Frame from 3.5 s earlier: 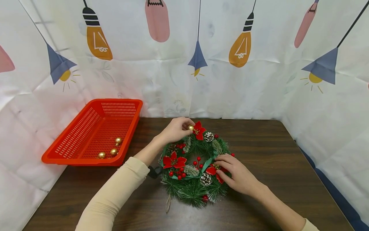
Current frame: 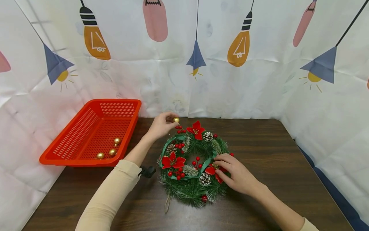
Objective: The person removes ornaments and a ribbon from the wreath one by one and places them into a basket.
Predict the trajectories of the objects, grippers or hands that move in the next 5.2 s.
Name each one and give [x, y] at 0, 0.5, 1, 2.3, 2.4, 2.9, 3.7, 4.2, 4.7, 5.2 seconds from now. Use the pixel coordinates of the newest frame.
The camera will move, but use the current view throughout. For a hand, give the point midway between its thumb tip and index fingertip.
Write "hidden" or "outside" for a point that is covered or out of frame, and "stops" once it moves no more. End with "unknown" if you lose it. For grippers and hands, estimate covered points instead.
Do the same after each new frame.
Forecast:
small gold ball ornament: [176, 120] [177, 120] [175, 119] [175, 119] [174, 118] [176, 119] [175, 119] [175, 119] [174, 119] [169, 120]

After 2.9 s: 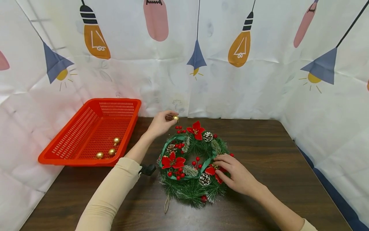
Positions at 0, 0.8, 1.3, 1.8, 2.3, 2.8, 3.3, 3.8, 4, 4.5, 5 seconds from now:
small gold ball ornament: [176, 119] [176, 119] [176, 118] [174, 119] [169, 120] [161, 114] [152, 116] [134, 120] [127, 121] [117, 128] [88, 156]
left hand: [172, 118] [173, 119] [173, 119] [171, 120] [166, 120] [158, 114] [148, 115] [130, 119] [122, 121] [111, 127] [107, 132]

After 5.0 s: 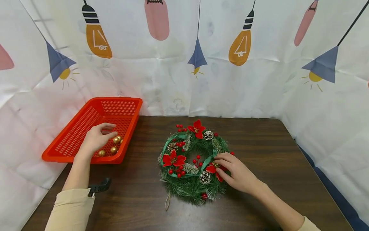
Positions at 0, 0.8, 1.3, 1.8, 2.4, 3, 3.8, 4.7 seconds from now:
left hand: [109, 130] [131, 131] [150, 142] [156, 151] [158, 156] [157, 155] [154, 147] [152, 143]

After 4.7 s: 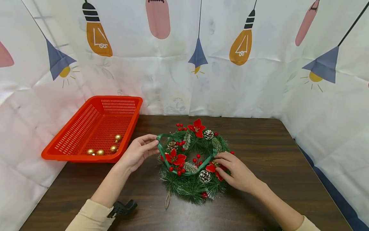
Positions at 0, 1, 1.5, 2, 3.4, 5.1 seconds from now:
green satin ribbon: [174, 172] [165, 159] [159, 153] [156, 150] [144, 136] [114, 119]
left hand: [152, 142] [141, 135] [134, 131] [129, 128] [107, 116] [62, 84]

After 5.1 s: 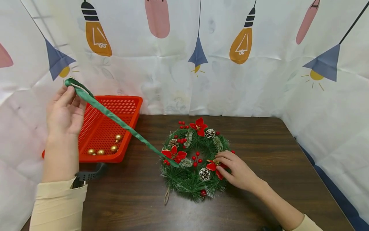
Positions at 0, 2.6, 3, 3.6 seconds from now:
green satin ribbon: [115, 119] hidden [75, 89] [95, 114]

